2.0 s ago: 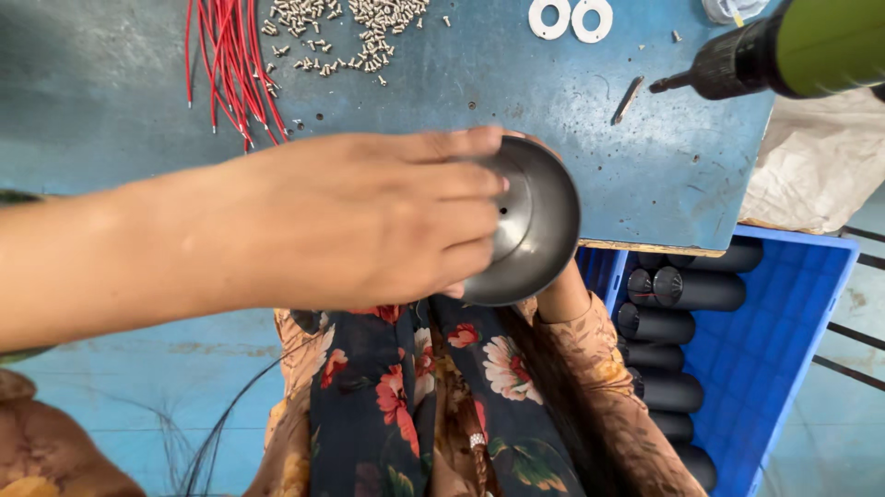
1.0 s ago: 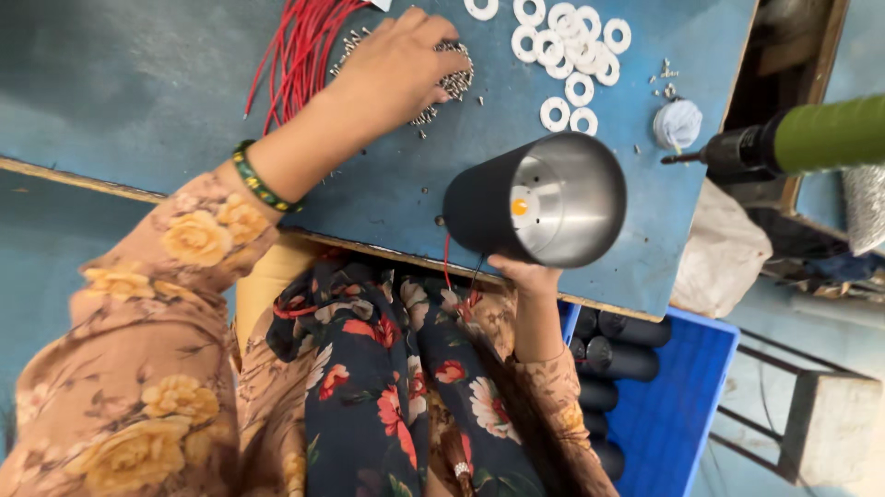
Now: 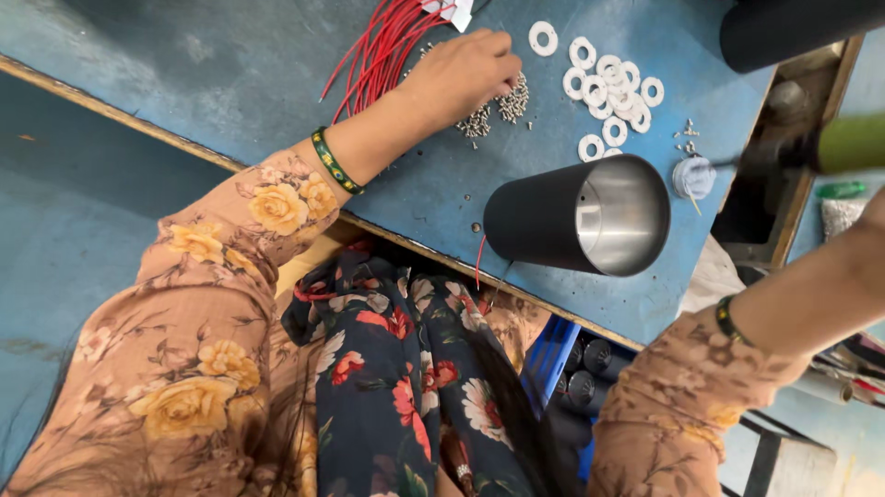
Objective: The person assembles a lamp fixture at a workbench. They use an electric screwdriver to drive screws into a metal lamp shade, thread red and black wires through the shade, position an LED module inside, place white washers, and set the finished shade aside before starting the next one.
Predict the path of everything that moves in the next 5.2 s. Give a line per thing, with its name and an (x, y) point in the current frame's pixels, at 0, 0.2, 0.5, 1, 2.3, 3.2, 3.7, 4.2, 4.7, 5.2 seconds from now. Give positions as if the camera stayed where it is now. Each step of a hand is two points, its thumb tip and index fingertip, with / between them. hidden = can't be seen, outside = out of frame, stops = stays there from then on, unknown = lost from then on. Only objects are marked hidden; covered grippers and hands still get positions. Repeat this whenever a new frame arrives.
black metal lamp shade: (577, 215) (577, 215) (577, 215) (577, 215) (577, 215) (577, 215) (597, 226) (585, 234) stops
green electric screwdriver: (837, 146) (839, 129) (813, 158) (810, 75) (842, 4) (843, 204) (803, 282) (838, 260) (864, 256) (870, 218)
small silver screw: hidden hidden hidden hidden (600, 105) (635, 170) (589, 229) (600, 213) hidden hidden
left hand: (524, 88)/(520, 74) (523, 95)/(511, 69) (525, 91)/(513, 77) (601, 109)/(625, 75) (590, 120)/(626, 42) (601, 129)/(620, 38) (522, 312)/(534, 252) (508, 250)/(502, 245) (518, 245)/(510, 245) (520, 247)/(510, 248)

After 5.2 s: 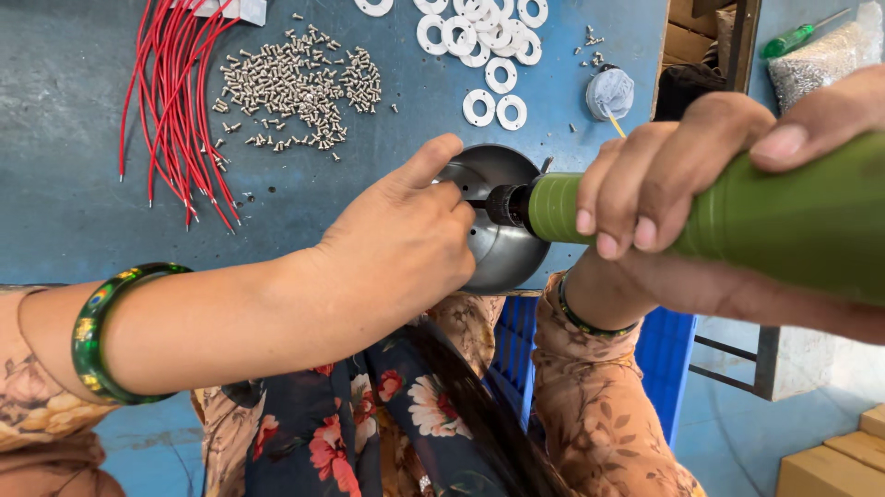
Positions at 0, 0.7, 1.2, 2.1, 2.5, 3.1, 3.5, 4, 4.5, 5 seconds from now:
black metal lamp shade: (489, 218) (488, 207) (463, 209) (463, 209) (463, 209) (463, 209) (463, 209) (463, 209) (463, 209) (481, 213)
green electric screwdriver: (705, 214) (685, 230) (727, 339) (677, 311) (657, 338) (605, 380) (641, 353) (639, 350) (665, 336) (744, 311)
small silver screw: hidden hidden hidden hidden hidden (374, 253) (391, 265) (389, 269) (407, 271) (502, 236)
left hand: (422, 254)/(415, 255) (418, 251)/(420, 246) (419, 81)/(413, 25) unknown
right hand: outside/(775, 148) outside/(825, 213) (882, 436)/(776, 342) (764, 366)/(609, 292) (685, 374)/(573, 312) (709, 456)/(596, 362) (801, 488)/(699, 351) (809, 482)/(700, 348) (820, 445)/(732, 383) outside/(852, 391)

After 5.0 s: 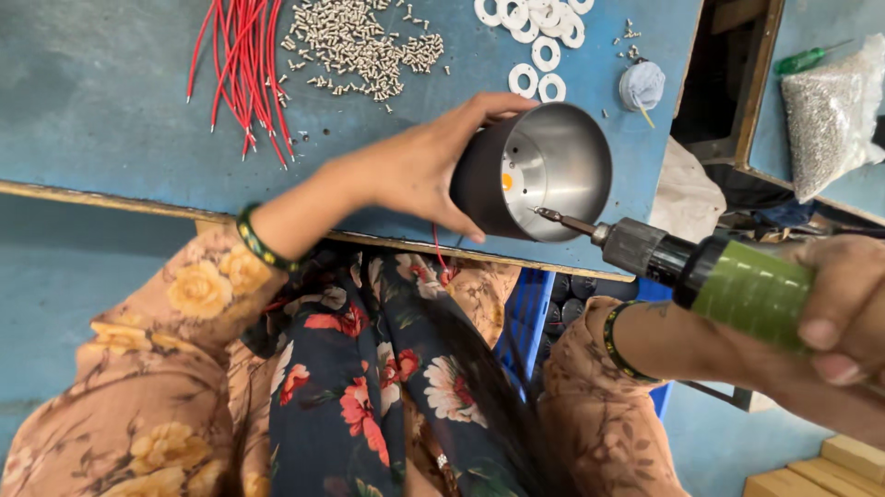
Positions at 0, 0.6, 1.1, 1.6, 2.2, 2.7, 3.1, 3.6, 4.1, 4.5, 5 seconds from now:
black metal lamp shade: (531, 173) (526, 197) (525, 200) (528, 200) (531, 201) (535, 204) (532, 206) (530, 205) (523, 193) stops
green electric screwdriver: (761, 290) (742, 294) (722, 272) (706, 242) (698, 224) (709, 221) (710, 220) (714, 220) (747, 234) (734, 193) (730, 162)
small silver screw: (532, 210) (522, 218) (516, 210) (513, 200) hidden hidden hidden hidden hidden hidden hidden
left hand: (478, 241)/(524, 99) (479, 267)/(474, 141) (476, 263)/(477, 142) (480, 265)/(480, 141) (480, 261)/(485, 139) (477, 253)/(488, 141) (480, 256)/(487, 145) (481, 261)/(484, 142) stops
right hand: outside/(858, 362) outside/(809, 327) outside/(831, 277) outside/(804, 242) (829, 260)/(777, 243) (811, 263)/(787, 259) (806, 239)/(772, 241) (811, 281)/(763, 235) outside/(849, 198) outside/(780, 147) outside/(800, 92)

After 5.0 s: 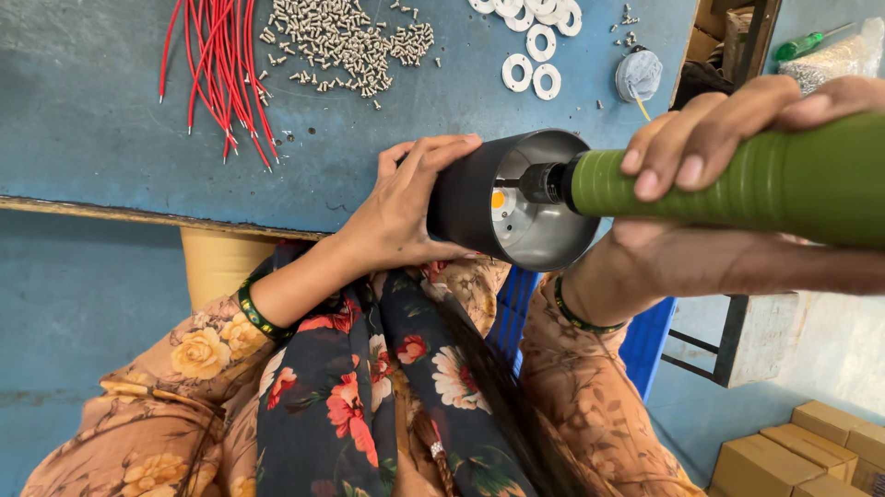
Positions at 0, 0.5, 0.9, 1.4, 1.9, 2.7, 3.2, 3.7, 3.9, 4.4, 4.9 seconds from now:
black metal lamp shade: (514, 199) (516, 213) (516, 208) (514, 170) (505, 176) (483, 195) (463, 153) outside outside outside outside
green electric screwdriver: (719, 179) (702, 186) (725, 213) (780, 232) (755, 229) (873, 45) stops
left hand: (471, 259)/(468, 142) (467, 262)/(473, 146) (473, 263)/(471, 143) (470, 248)/(469, 131) (467, 251)/(461, 133) (456, 257)/(449, 141) (455, 225)/(431, 86) outside outside outside unknown
right hand: outside/(793, 112) (729, 169)/(800, 110) (707, 185)/(765, 152) outside (757, 212)/(825, 172) (575, 152)/(590, 133) (527, 140)/(532, 130) (509, 141)/(510, 149) (512, 139)/(512, 153) (513, 141)/(512, 154) (520, 138)/(516, 152)

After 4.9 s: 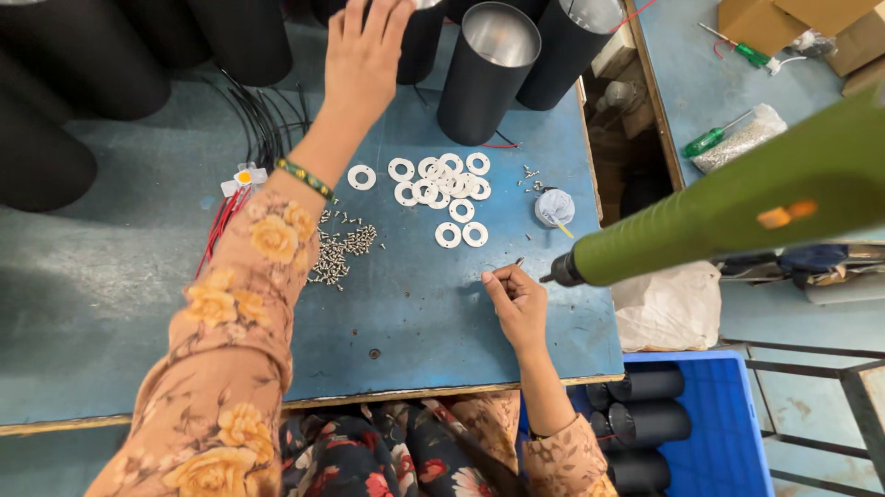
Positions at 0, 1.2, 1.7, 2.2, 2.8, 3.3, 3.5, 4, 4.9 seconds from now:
black metal lamp shade: (487, 73) (471, 23) (464, 17) (464, 17) (464, 17) hidden hidden hidden hidden
black metal lamp shade: hidden hidden hidden (255, 73) (351, 235) (454, 315) (452, 318) (464, 315) (445, 314)
LED module with red and black wires: hidden hidden hidden hidden hidden hidden hidden (294, 203) (191, 159)
right hand: (487, 275)/(490, 287) (494, 273)/(496, 284) (498, 267)/(501, 277) (492, 266)/(495, 276) (448, 304)/(476, 262) (451, 369)/(467, 315) (450, 366)/(483, 310) (449, 374)/(461, 332) (433, 367)/(450, 307)

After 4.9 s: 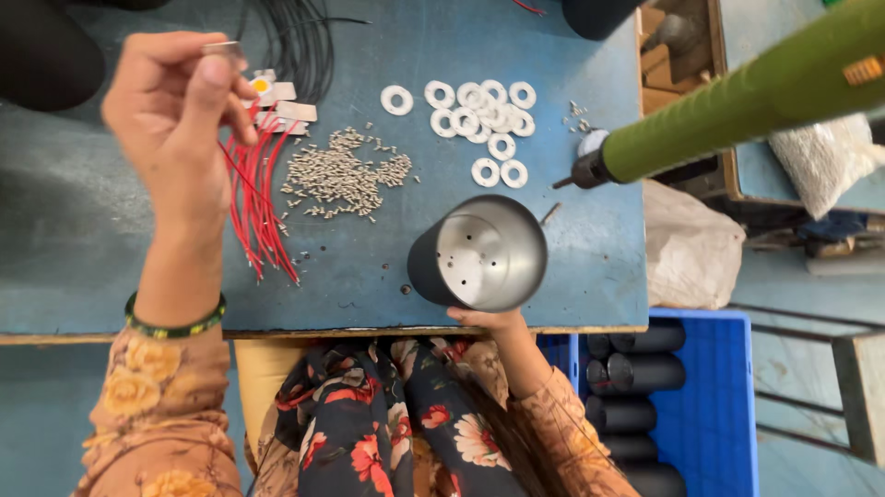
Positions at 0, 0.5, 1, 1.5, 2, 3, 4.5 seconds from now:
LED module with red and black wires: (224, 57) (317, 159) (391, 144) (420, 165) (416, 168) (409, 164) (413, 160)
left hand: (216, 65)/(216, 61) (310, 161)/(310, 148) (386, 143)/(390, 132) (413, 166)/(417, 154) (412, 168)/(412, 157) (406, 163)/(407, 152) (407, 161)/(409, 150)
right hand: (456, 308)/(474, 251) (610, 205)/(634, 193) (615, 158)/(616, 156) (624, 160)/(625, 155) (613, 183)/(612, 168) (649, 163)/(649, 159) (636, 180)/(640, 175)

